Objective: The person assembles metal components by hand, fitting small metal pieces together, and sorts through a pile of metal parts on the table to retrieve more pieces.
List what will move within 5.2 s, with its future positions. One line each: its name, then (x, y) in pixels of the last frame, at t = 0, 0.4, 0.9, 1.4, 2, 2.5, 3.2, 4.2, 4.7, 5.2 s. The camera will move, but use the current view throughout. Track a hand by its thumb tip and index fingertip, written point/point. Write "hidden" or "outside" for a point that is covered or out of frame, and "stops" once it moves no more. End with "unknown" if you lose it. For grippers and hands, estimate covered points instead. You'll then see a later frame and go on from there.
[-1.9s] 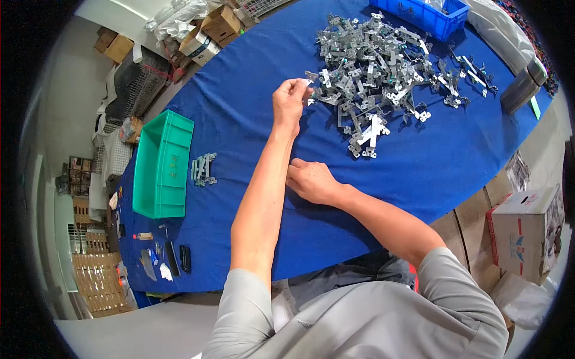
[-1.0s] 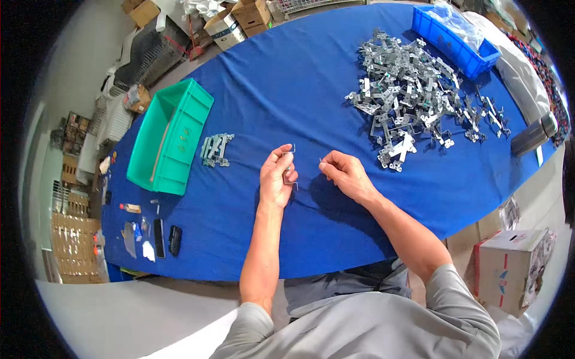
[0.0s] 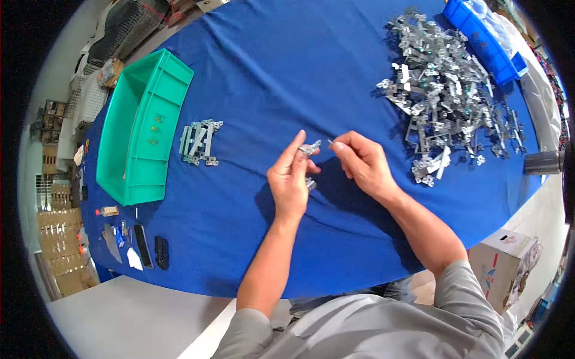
bent metal bracket: (310, 151) (307, 151) (313, 152) (320, 155) (333, 165) (310, 150) (322, 157) (314, 151) (325, 158) (314, 151)
small metal pin: (331, 142) (326, 148) (326, 150) (329, 151) (334, 148) (325, 153) (329, 151) (328, 154) (327, 149) (335, 141)
left hand: (303, 151)/(302, 132) (300, 151)/(301, 143) (304, 152)/(308, 142) (310, 155)/(310, 143) (320, 160)/(323, 152) (299, 150)/(302, 143) (310, 154)/(311, 143) (303, 151)/(304, 144) (313, 156)/(315, 147) (303, 152)/(305, 144)
right hand: (334, 146)/(331, 151) (332, 152)/(331, 155) (331, 154)/(332, 156) (333, 153)/(331, 149) (338, 148)/(333, 150) (331, 158)/(330, 160) (332, 155)/(328, 154) (331, 158)/(331, 162) (335, 150)/(326, 149) (337, 147)/(335, 150)

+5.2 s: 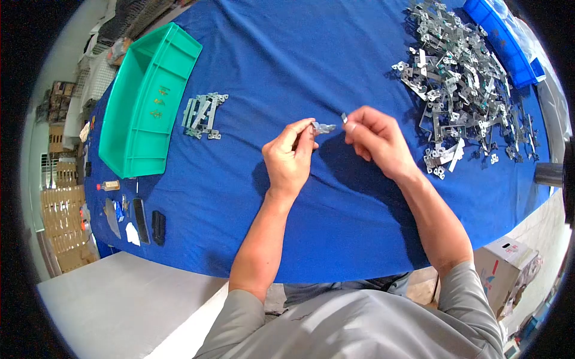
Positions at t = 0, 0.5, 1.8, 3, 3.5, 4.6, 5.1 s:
small metal pin: (344, 118) (337, 130) (337, 130) (333, 130) (333, 133) (345, 122) (334, 132)
right hand: (347, 125)/(344, 129) (340, 134)/(339, 137) (339, 135)/(339, 139) (337, 138)/(336, 142) (338, 139)/(337, 142) (349, 122)/(346, 124) (337, 137)/(336, 138)

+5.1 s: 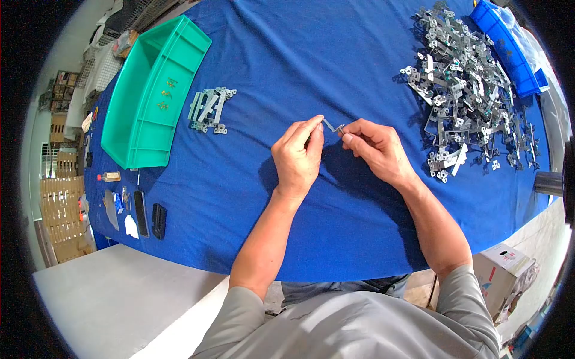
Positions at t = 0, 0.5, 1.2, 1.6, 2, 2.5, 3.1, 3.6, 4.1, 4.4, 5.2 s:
bent metal bracket: (332, 128) (336, 130) (330, 126) (335, 128) (336, 132) (330, 126) (334, 128) (338, 130) (330, 125) (332, 128) (343, 134)
left hand: (318, 125)/(320, 116) (323, 129)/(325, 118) (316, 125)/(318, 116) (320, 126)/(321, 117) (325, 132)/(328, 121) (315, 125)/(317, 115) (320, 126)/(321, 117) (326, 132)/(331, 122) (316, 125)/(317, 116) (319, 126)/(320, 117) (328, 133)/(330, 123)
right hand: (345, 137)/(344, 137) (346, 132)/(348, 130) (347, 137)/(344, 140) (345, 136)/(347, 139) (344, 136)/(345, 133) (346, 135)/(343, 138) (345, 135)/(347, 136) (347, 135)/(346, 132) (345, 136)/(344, 138) (345, 137)/(344, 136) (351, 130)/(352, 128)

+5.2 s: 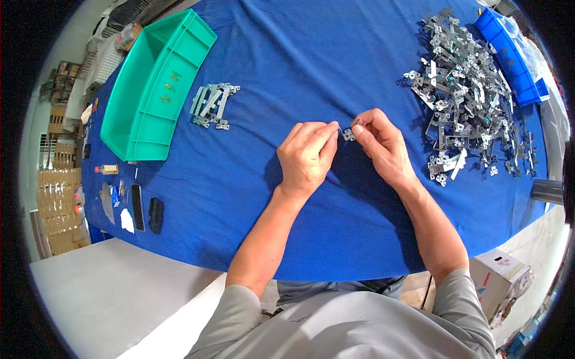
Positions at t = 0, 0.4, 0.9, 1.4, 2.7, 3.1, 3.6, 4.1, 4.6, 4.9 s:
bent metal bracket: (346, 135) (341, 132) (322, 130) (325, 131) (348, 136) (337, 130) (336, 129) (347, 136) (335, 128) (332, 126)
small metal pin: (353, 127) (356, 129) (346, 134) (349, 129) (349, 124) (356, 121) (348, 130) (349, 124) (359, 115) (346, 129)
left hand: (331, 132)/(334, 123) (332, 129)/(325, 111) (320, 121)/(319, 102) (322, 125)/(322, 109) (336, 134)/(340, 123) (326, 125)/(328, 117) (325, 124)/(327, 115) (334, 131)/(336, 122) (324, 124)/(326, 117) (321, 122)/(323, 115)
right hand: (354, 130)/(355, 129) (355, 132)/(355, 129) (349, 137)/(349, 139) (352, 132)/(351, 131) (355, 128)/(349, 129) (359, 124)/(355, 126) (351, 135)/(351, 133) (355, 130)/(346, 124) (362, 121)/(356, 124) (350, 134)/(349, 136)

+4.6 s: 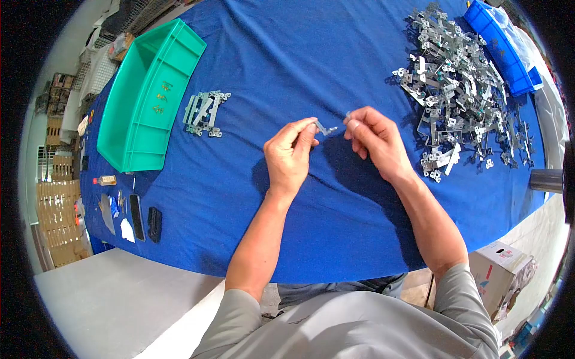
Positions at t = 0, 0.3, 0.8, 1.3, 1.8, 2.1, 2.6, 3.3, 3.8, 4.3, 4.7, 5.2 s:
bent metal bracket: (324, 130) (322, 128) (323, 129) (333, 137) (344, 147) (320, 124) (326, 131) (339, 143) (322, 128) (332, 135) (337, 142) (321, 127)
small metal pin: (348, 116) (336, 131) (337, 130) (337, 128) (340, 126) (342, 125) (338, 131) (353, 114) (336, 130) (339, 128) (349, 124) (336, 131)
left hand: (313, 126)/(315, 120) (310, 125)/(312, 118) (312, 126)/(314, 119) (318, 132)/(320, 123) (329, 140)/(334, 132) (306, 124)/(311, 118) (314, 128)/(317, 119) (325, 133)/(328, 125) (310, 125)/(313, 118) (319, 130)/(322, 121) (325, 133)/(327, 124) (310, 124)/(313, 118)
right hand: (351, 122)/(345, 125) (339, 136)/(339, 138) (341, 135)/(340, 137) (344, 131)/(334, 129) (348, 124)/(342, 128) (343, 130)/(339, 134) (340, 135)/(339, 138) (351, 122)/(347, 128) (339, 136)/(339, 138) (344, 129)/(338, 127) (353, 118)/(348, 124) (339, 136)/(339, 139)

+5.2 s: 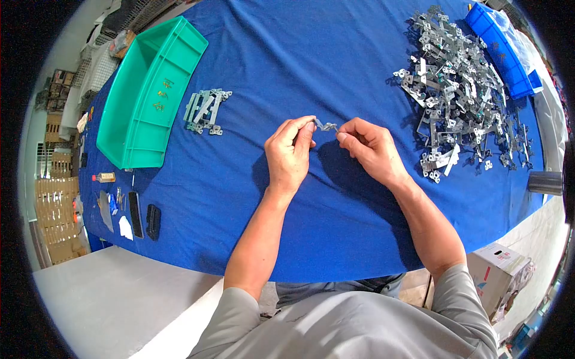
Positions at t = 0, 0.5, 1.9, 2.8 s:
small metal pin: (337, 130) (339, 128) (339, 130) (349, 124)
right hand: (340, 136)/(340, 139) (342, 133)/(338, 129) (340, 136)/(340, 137) (352, 121)/(346, 125)

